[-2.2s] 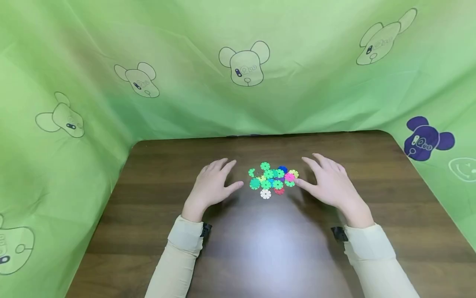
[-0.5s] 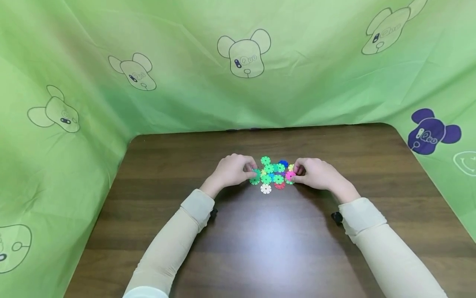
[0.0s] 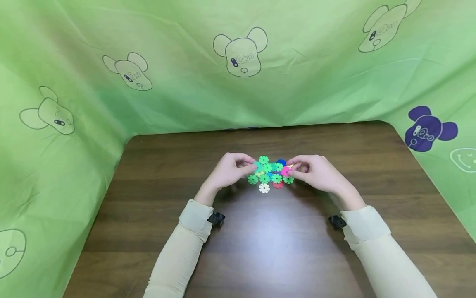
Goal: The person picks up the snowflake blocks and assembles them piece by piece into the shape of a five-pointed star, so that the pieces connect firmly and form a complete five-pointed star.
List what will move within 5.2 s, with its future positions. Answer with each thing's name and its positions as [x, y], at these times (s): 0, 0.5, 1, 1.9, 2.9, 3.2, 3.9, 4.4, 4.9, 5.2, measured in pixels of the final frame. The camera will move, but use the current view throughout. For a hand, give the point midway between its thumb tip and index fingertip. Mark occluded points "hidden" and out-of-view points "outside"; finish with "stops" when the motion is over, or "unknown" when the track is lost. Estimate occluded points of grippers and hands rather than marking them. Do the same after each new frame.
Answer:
pink snowflake block: [286, 171] [279, 169] [276, 171] [274, 172] [275, 171] [272, 169] [271, 168] [271, 168] [270, 165] [270, 163]
left hand: [269, 166] [273, 170] [276, 171] [276, 173] [275, 171] [273, 170] [272, 169] [272, 169] [271, 167] [271, 165]
right hand: [300, 171] [296, 171] [291, 174] [290, 175] [300, 162] [307, 166] [306, 169] [306, 168] [298, 164] [296, 168]

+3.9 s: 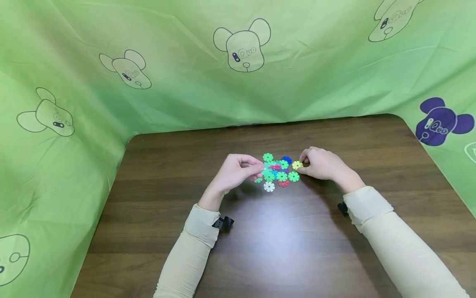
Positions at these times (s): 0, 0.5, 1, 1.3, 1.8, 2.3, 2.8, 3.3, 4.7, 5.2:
teal snowflake block: [267, 167] [267, 167] [267, 165] [266, 164] [269, 165] [270, 165] [270, 166] [242, 163] hidden hidden
pink snowflake block: [276, 167] [276, 167] [274, 164] [274, 162] [276, 161] [277, 161] [277, 162] [249, 162] hidden hidden
yellow snowflake block: [297, 166] [299, 165] [291, 162] [289, 165] [278, 168] [276, 168] [276, 168] [248, 168] hidden hidden
left hand: [276, 168] [276, 168] [276, 166] [275, 164] [278, 164] [279, 164] [278, 164] [252, 163] [267, 160] [276, 165]
right hand: [311, 167] [312, 165] [304, 162] [302, 167] [293, 173] [291, 172] [291, 171] [307, 168] [309, 172] [312, 174]

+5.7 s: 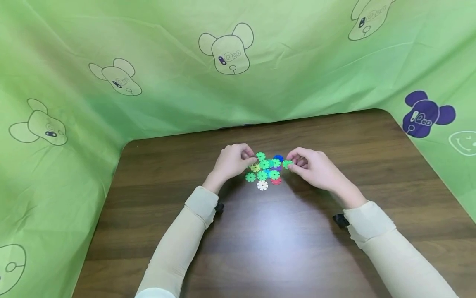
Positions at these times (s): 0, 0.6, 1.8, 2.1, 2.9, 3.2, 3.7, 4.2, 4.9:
green snowflake block: [287, 164] [273, 161] [268, 163] [267, 163] [258, 155] [258, 155] [259, 156] stops
green snowflake block: [274, 175] [274, 175] [274, 175] [274, 175] [274, 175] [274, 174] [275, 172] [269, 165] [263, 161]
left hand: [268, 158] [270, 160] [271, 160] [273, 161] [260, 153] stops
right hand: [301, 164] [288, 164] [283, 166] [283, 168] [287, 168] [287, 174] [286, 172] [283, 166] [280, 164]

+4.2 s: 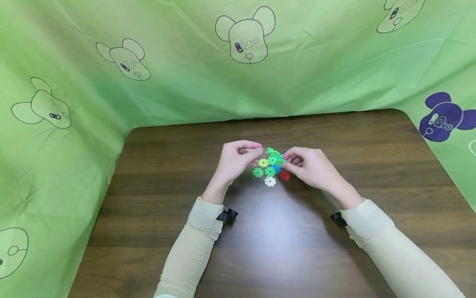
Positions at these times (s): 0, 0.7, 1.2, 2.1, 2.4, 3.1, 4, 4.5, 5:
green snowflake block: [274, 152] [276, 151] [276, 151] [276, 151] [269, 157] [237, 180] [230, 178] hidden hidden
brown snowflake block: [266, 152] [267, 152] [269, 151] [269, 152] [261, 156] [231, 178] [224, 178] hidden hidden
green snowflake block: [280, 161] [276, 158] [274, 157] [275, 157] [267, 162] [235, 185] [226, 183] hidden hidden
green snowflake block: [283, 159] [283, 159] [283, 159] [283, 159] [283, 159] [284, 159] [284, 158] [289, 156] [295, 160]
left hand: [275, 150] [276, 148] [278, 148] [277, 149] [270, 153] [244, 173] [236, 164] [261, 163] [286, 160]
right hand: [295, 163] [293, 161] [291, 161] [291, 161] [307, 152] [296, 158] [298, 158] [304, 156] [310, 159]

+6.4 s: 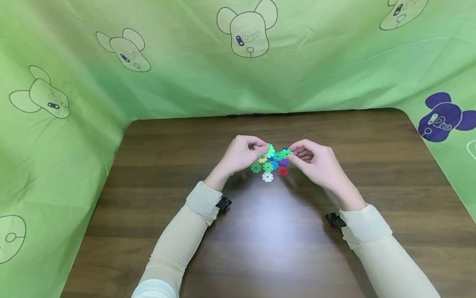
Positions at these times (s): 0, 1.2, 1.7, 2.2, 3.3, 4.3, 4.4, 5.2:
green snowflake block: [286, 153] [278, 155] [277, 153] [272, 150] [266, 147] [277, 151] stops
light green snowflake block: [270, 151] [271, 153] [272, 154] [265, 150] [258, 148] [270, 154] stops
red snowflake block: [283, 171] [283, 171] [283, 171] [283, 171] [281, 167] [277, 157] stops
left hand: [282, 148] [281, 152] [282, 153] [274, 148] [268, 147] [280, 153] stops
right hand: [302, 155] [294, 157] [294, 157] [297, 161] [294, 167] [293, 160] [293, 159] [296, 156]

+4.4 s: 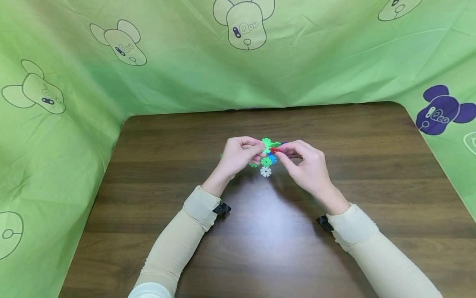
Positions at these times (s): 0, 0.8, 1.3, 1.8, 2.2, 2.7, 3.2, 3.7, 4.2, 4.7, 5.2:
green snowflake block: [274, 145] [275, 145] [266, 159] [255, 172] [250, 179] [246, 178] stops
light green snowflake block: [267, 147] [267, 148] [257, 161] [248, 172] [244, 178] [239, 177] stops
red snowflake block: [274, 151] [273, 150] [264, 165] [255, 177] [248, 185] [242, 185] stops
green snowflake block: [254, 163] [254, 163] [254, 163] [254, 163] [254, 163] [254, 163] [254, 163] [254, 163] [257, 161] [257, 159] [262, 152]
left hand: [277, 147] [277, 146] [268, 159] [260, 171] [255, 176] [252, 171] [257, 162] [264, 165] [268, 164] [270, 160] [275, 152]
right hand: [290, 153] [293, 150] [297, 147] [292, 149] [289, 150] [289, 150] [288, 150] [291, 151] [295, 153] stops

